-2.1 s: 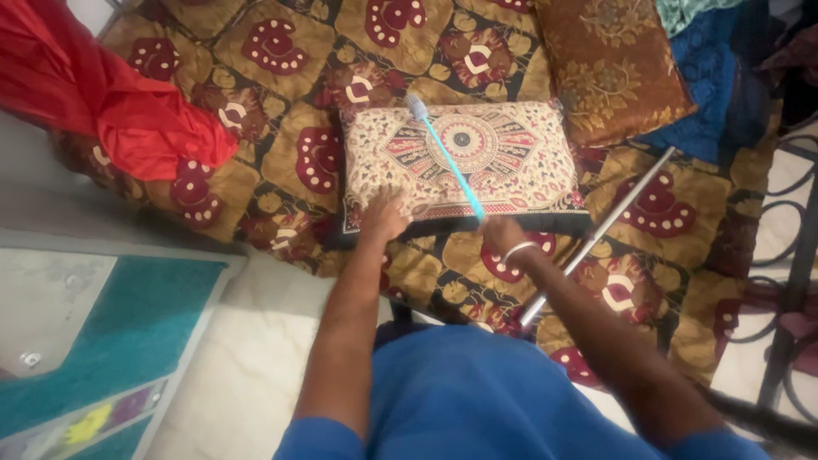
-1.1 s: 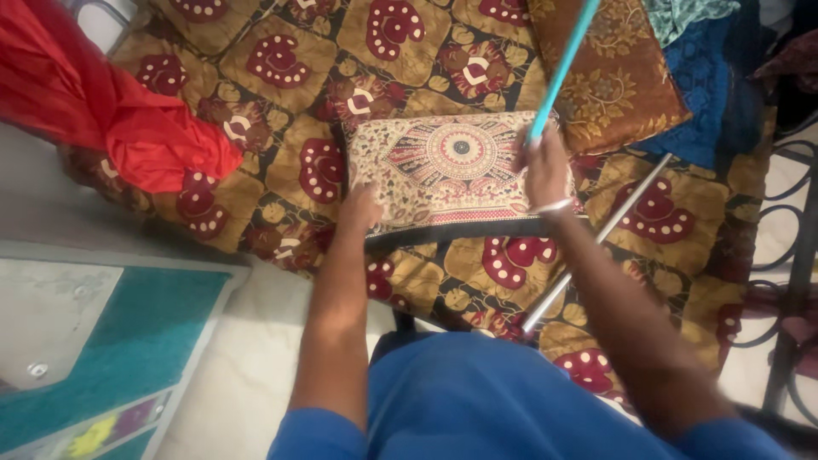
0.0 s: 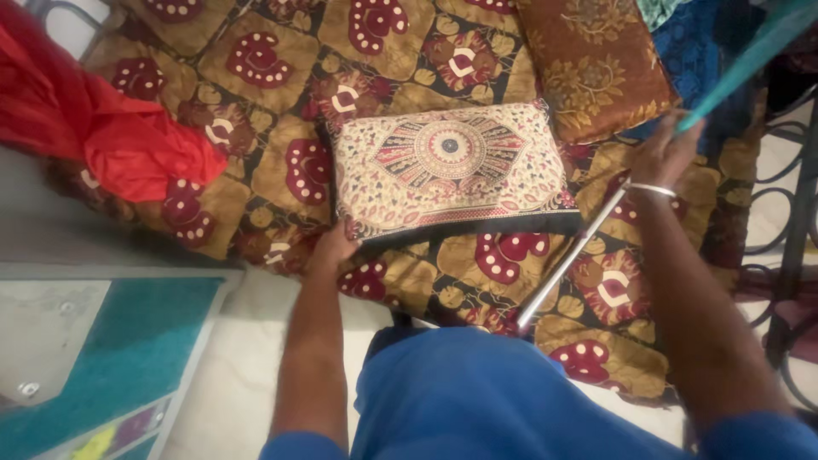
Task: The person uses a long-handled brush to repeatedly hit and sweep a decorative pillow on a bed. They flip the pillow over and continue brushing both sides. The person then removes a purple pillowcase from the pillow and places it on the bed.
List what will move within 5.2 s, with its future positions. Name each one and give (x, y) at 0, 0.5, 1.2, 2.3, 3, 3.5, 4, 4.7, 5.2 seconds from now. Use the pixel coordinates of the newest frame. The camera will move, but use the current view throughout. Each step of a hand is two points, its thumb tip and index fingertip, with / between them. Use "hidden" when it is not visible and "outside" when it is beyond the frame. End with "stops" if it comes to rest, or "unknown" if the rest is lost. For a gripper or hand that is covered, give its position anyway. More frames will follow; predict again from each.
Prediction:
cream patterned pillow with black edging: (449, 170) (453, 180) (446, 175) (447, 169) (445, 168) (449, 179) (466, 179) (494, 149) (492, 107)
long-handled turquoise brush: (754, 57) (660, 50) (594, 38) (383, 158) (398, 136) (479, 104) (561, 171) (580, 161) (743, 136)
left hand: (359, 242)/(345, 213) (355, 245)/(341, 221) (358, 243)/(341, 224) (358, 245)/(338, 223) (307, 202)/(332, 198) (424, 210)/(403, 180) (434, 231)/(446, 193) (435, 164)/(449, 139) (425, 76)/(424, 70)
right hand: (666, 123)/(666, 120) (666, 123)/(663, 130) (570, 113)/(551, 125) (440, 208)/(440, 221) (481, 199)/(482, 216) (533, 153)/(539, 155) (584, 203)/(587, 203) (600, 212)/(589, 225) (613, 188)/(590, 210)

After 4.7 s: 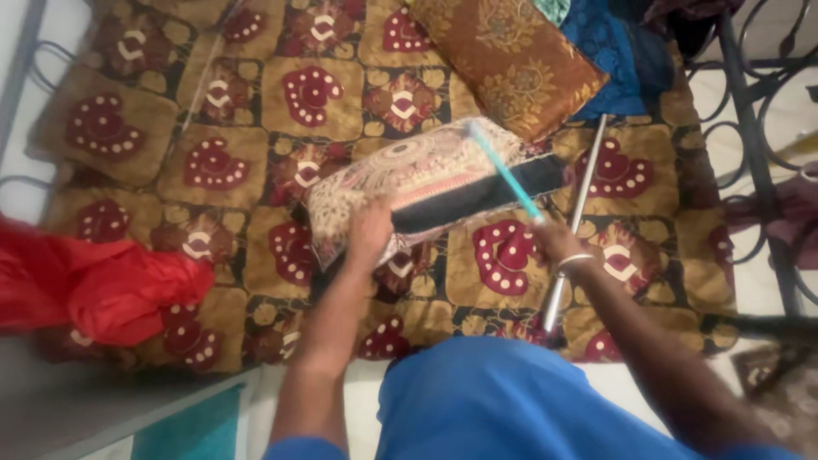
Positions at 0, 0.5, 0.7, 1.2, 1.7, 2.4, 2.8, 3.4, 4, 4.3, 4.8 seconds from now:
cream patterned pillow with black edging: (428, 189) (412, 154) (400, 143) (383, 121) (384, 114) (380, 124) (384, 118) (386, 118) (378, 115) (387, 110) (398, 133)
long-handled turquoise brush: (505, 175) (623, 113) (521, 130) (473, 131) (616, 49) (420, 151) (628, 57) (650, 66) (651, 66) (488, 96) (450, 130)
left hand: (382, 219)/(386, 192) (343, 147)/(340, 142) (335, 138)/(334, 134) (350, 136)/(329, 113) (324, 142)/(282, 115) (299, 165)/(257, 137) (301, 162)/(257, 140) (304, 165)/(263, 143) (301, 162)/(262, 141) (309, 157)/(275, 147) (349, 152)/(329, 155)
right hand: (541, 213)/(536, 227) (540, 190)/(530, 216) (529, 211)/(535, 231) (511, 175)/(508, 188) (524, 130)/(507, 148) (453, 209)/(452, 211) (481, 159)/(472, 169) (544, 140)/(518, 149) (548, 124)/(533, 126) (510, 155)/(497, 171) (484, 182)/(484, 200)

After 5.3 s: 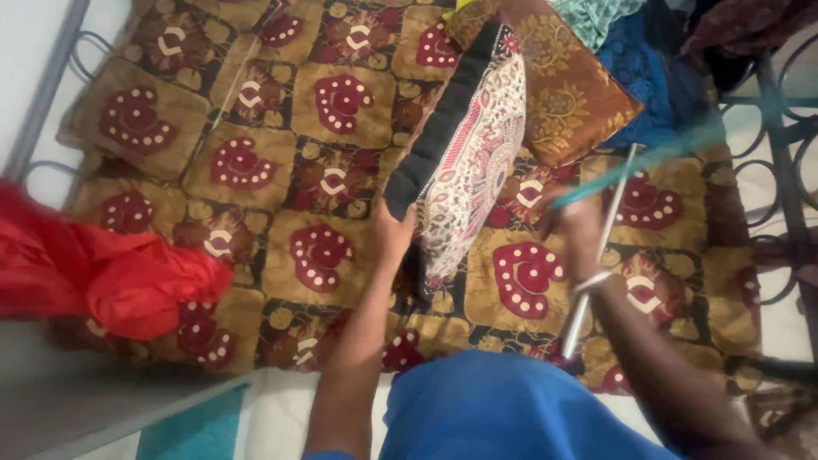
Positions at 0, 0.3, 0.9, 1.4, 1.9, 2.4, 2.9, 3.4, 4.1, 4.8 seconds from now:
cream patterned pillow with black edging: (458, 160) (452, 154) (451, 152) (440, 151) (442, 166) (442, 159) (440, 167) (454, 174) (486, 156) (485, 163)
long-handled turquoise brush: (645, 160) (521, 122) (541, 121) (434, 230) (470, 191) (470, 200) (489, 123) (600, 76) (545, 128) (604, 36)
left hand: (412, 206)/(387, 196) (402, 213)/(380, 206) (389, 222)/(381, 223) (344, 234)/(373, 232) (381, 233)/(380, 227) (388, 245)/(384, 239) (382, 252)/(376, 251) (398, 245)/(385, 229) (466, 234)/(443, 181) (470, 231)/(449, 184)
right hand: (564, 201)/(543, 213) (566, 213)/(546, 229) (558, 237)/(541, 260) (530, 287)/(532, 310) (542, 230)/(541, 235) (536, 220)/(546, 223) (544, 196)/(546, 191) (580, 142)/(590, 140) (567, 176)/(580, 162) (616, 97)/(613, 105)

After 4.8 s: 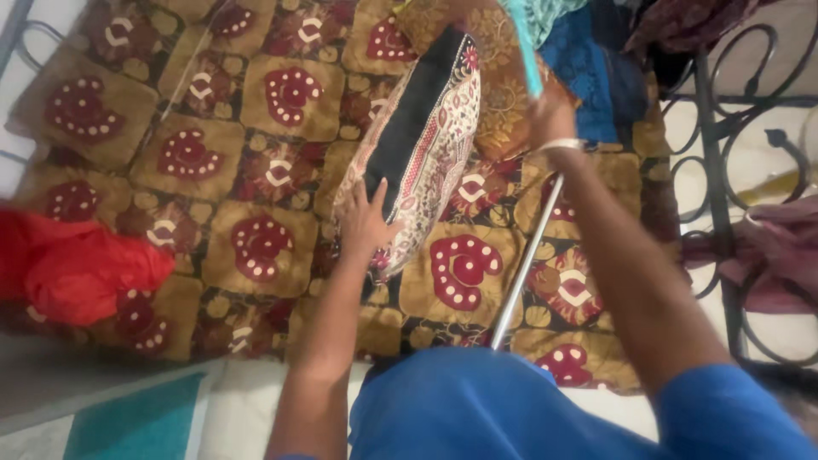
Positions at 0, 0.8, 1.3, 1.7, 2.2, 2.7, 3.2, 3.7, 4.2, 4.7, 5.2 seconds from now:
cream patterned pillow with black edging: (415, 153) (417, 146) (409, 145) (403, 144) (402, 154) (400, 160) (412, 149) (417, 161) (412, 168) (406, 154) (386, 143)
long-handled turquoise brush: (521, 28) (556, 35) (532, 66) (440, 120) (433, 155) (426, 177) (420, 218) (423, 251) (532, 203) (648, 189) (471, 129)
left hand: (403, 220)/(381, 175) (406, 220)/(383, 177) (402, 219)/(378, 179) (398, 222)/(372, 182) (392, 228)/(369, 186) (390, 234)/(369, 192) (389, 242)/(353, 204) (387, 253)/(345, 224) (379, 250)/(358, 239) (380, 236)/(340, 213) (358, 198)/(337, 184)
right hand: (537, 87)/(537, 96) (536, 71)/(515, 85) (528, 133)/(508, 140) (478, 183)/(472, 196) (468, 216)/(457, 229) (455, 250)/(443, 268) (451, 280)/(453, 299) (475, 301)/(480, 325) (498, 290)/(490, 311) (521, 240)/(496, 253) (491, 230)/(476, 235)

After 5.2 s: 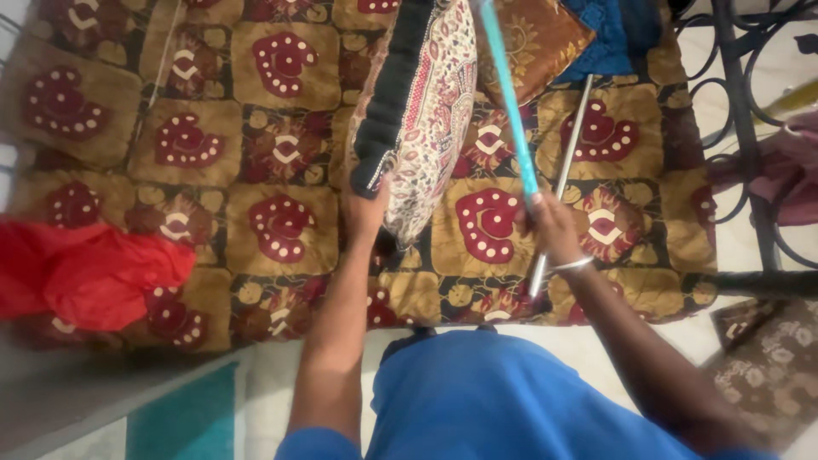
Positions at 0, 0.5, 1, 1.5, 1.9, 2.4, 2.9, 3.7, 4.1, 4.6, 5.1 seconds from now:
cream patterned pillow with black edging: (413, 115) (393, 145) (404, 168) (390, 172) (345, 133) (382, 37) (392, 106) (367, 109) (358, 95) (367, 99) (366, 96)
long-handled turquoise brush: (507, 92) (548, 106) (556, 93) (427, 117) (450, 138) outside outside (439, 44) outside outside outside
left hand: (389, 176)/(365, 164) (324, 202)/(322, 203) (316, 207)/(320, 209) (381, 261)/(382, 260) (343, 180)/(325, 177) (327, 38)/outside (338, 91)/(303, 31) (289, 102)/(227, 60) (289, 92)/(227, 48) (298, 95)/(245, 67) (297, 104)/(233, 78)
right hand: (536, 196)/(519, 203) (529, 191)/(517, 204) (503, 176)/(501, 190) (470, 193)/(477, 199) (494, 207)/(498, 220) (611, 131)/(585, 150) outside/(746, 49) (519, 90)/(512, 111) (567, 46)/(552, 58) (632, 19)/(600, 38) (690, 9)/(623, 33)

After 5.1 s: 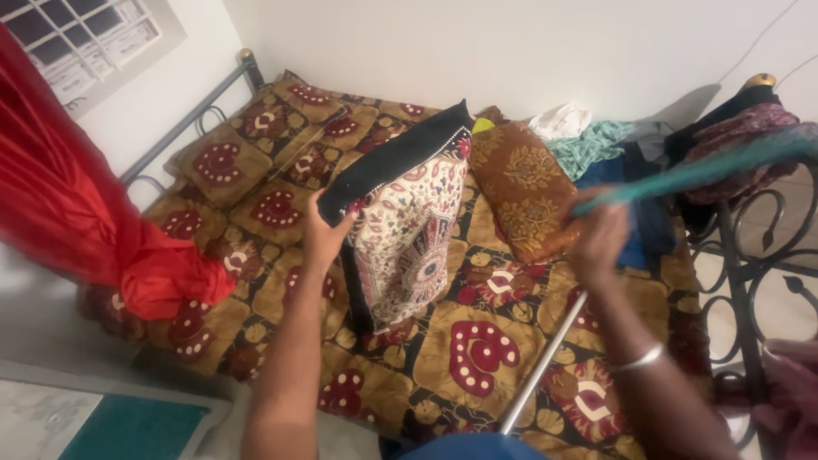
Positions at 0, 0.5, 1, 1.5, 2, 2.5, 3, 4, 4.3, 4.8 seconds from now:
cream patterned pillow with black edging: (400, 224) (401, 221) (402, 220) (400, 226) (404, 222) (402, 222) (394, 222) (388, 226) (388, 236) (394, 233)
long-handled turquoise brush: (697, 172) (642, 121) (606, 162) (591, 173) (600, 185) (589, 179) (606, 185) (557, 133) (459, 225) (444, 237)
left hand: (355, 214)/(327, 191) (353, 208)/(338, 203) (355, 208)/(340, 202) (350, 216)/(338, 210) (345, 221)/(333, 214) (346, 224)/(337, 210) (335, 226)/(329, 219) (329, 228)/(315, 220) (331, 233)/(323, 221) (337, 225)/(326, 216)
right hand: (593, 205)/(563, 216) (569, 218)/(541, 226) (529, 248)/(501, 260) (521, 262)/(497, 276) (520, 262)/(496, 281) (501, 287)/(480, 304) (528, 269)/(502, 281) (565, 225)/(543, 239) (496, 266)/(487, 286) (477, 292)/(472, 313)

